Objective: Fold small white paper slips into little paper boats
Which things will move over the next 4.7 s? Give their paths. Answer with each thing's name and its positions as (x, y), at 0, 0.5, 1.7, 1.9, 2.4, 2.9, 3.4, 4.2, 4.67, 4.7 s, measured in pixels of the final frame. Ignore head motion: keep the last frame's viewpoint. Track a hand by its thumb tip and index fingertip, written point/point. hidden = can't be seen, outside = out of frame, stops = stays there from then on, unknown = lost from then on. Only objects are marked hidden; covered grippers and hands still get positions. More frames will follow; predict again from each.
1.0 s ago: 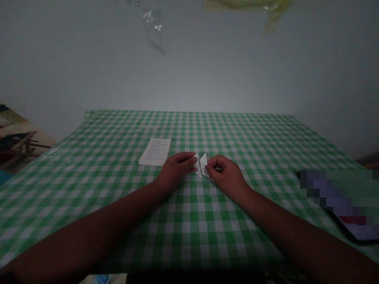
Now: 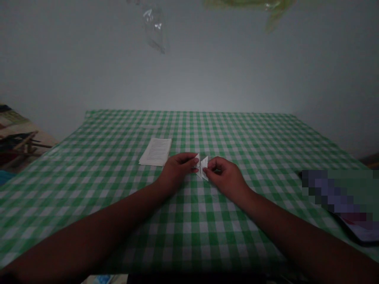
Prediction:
left hand: (201, 160)/(199, 157) (200, 163)/(200, 158) (201, 161)/(199, 157) (200, 162)/(200, 157) (202, 167)/(206, 159) (202, 166)/(204, 163) (196, 163)/(197, 164) (195, 167)/(198, 168) stops
right hand: (205, 170)/(208, 171) (207, 167)/(209, 169) (206, 168)/(208, 170) (206, 168)/(207, 170) (207, 168)/(200, 164) (205, 174)/(198, 166) (209, 168)/(206, 165) (209, 169)/(206, 172) stops

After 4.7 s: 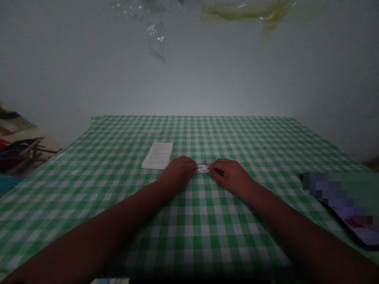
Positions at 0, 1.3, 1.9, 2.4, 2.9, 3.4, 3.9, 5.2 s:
folded white paper boat: (203, 168) (207, 151) stops
printed white paper slip: hidden hidden (170, 151) (170, 152) (170, 151) (170, 151) (171, 149) (201, 169)
left hand: (197, 170)/(198, 172) (171, 160)/(167, 156) (171, 160)/(169, 159) (174, 162)/(170, 159) (173, 159)/(169, 159) (173, 157)/(170, 161) (172, 156)/(165, 161) (193, 182)/(197, 181)
right hand: (211, 171)/(207, 174) (213, 168)/(208, 163) (211, 171)/(205, 170) (211, 172)/(205, 171) (210, 173)/(204, 172) (211, 174)/(204, 172) (211, 173)/(205, 171) (213, 176)/(208, 178)

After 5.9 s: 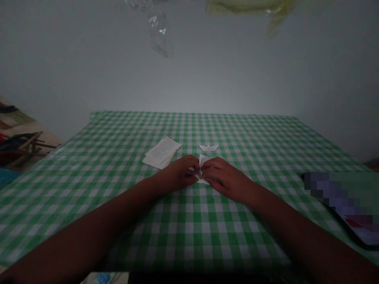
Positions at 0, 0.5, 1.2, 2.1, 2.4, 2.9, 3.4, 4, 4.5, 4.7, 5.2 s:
left hand: (196, 179)/(201, 174) (191, 173)/(196, 165) (191, 175)/(195, 169) (193, 175)/(197, 165) (193, 176)/(197, 167) (193, 176)/(198, 168) (192, 176)/(197, 168) (194, 179)/(197, 167) stops
right hand: (207, 180)/(202, 180) (205, 183)/(196, 181) (204, 187)/(193, 183) (204, 187)/(193, 182) (204, 185)/(195, 182) (208, 167)/(205, 170) (208, 185)/(205, 169) (210, 181)/(205, 170) (211, 160)/(215, 163) (212, 160)/(216, 163) (211, 168)/(209, 165)

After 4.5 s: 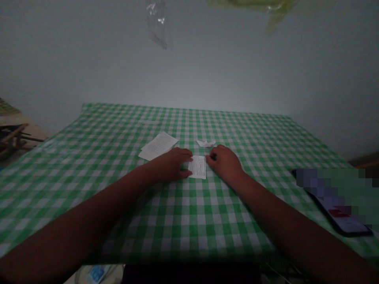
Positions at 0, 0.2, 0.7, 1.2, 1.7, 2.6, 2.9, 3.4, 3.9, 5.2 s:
left hand: (190, 175)/(194, 163) (190, 174)/(194, 162) (191, 175)/(193, 162) (190, 175)/(193, 162) (191, 177)/(195, 164) (192, 174)/(196, 156) (191, 171)/(196, 164) (193, 176)/(198, 169) (194, 177)/(199, 173) (193, 177)/(198, 177)
right hand: (207, 157)/(210, 160) (208, 156)/(212, 159) (207, 164)/(205, 161) (207, 173)/(206, 166) (208, 166)/(208, 158) (210, 164)/(205, 165) (207, 170)/(203, 173) (209, 173)/(203, 175) (209, 174)/(205, 177) (209, 178)/(206, 179)

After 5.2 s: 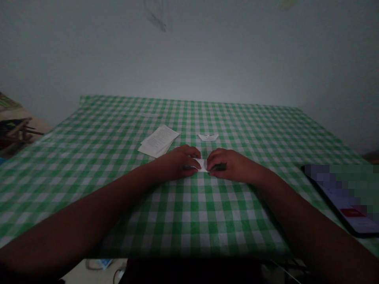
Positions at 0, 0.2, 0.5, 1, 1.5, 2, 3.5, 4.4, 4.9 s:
right hand: (212, 174)/(208, 175) (211, 172)/(209, 175) (210, 167)/(206, 170) (212, 168)/(207, 168) (208, 168)/(208, 171) (209, 169)/(207, 172) (214, 171)/(207, 172) (217, 165)/(208, 162) (217, 169)/(204, 159)

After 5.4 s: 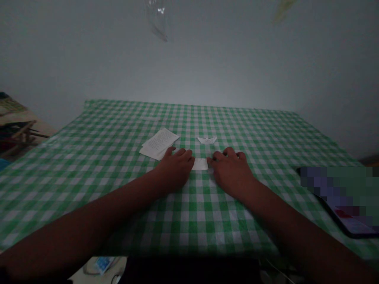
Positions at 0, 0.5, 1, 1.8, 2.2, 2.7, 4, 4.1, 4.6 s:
left hand: (187, 169)/(194, 164) (192, 170)/(191, 165) (198, 167)/(199, 156) (200, 174)/(204, 170) (201, 174)/(205, 173) (201, 176)/(204, 167) (200, 173)/(203, 162) stops
right hand: (215, 167)/(208, 163) (210, 168)/(207, 163) (208, 165)/(208, 166) (212, 172)/(204, 174) (209, 170)/(206, 172) (205, 167)/(205, 168) stops

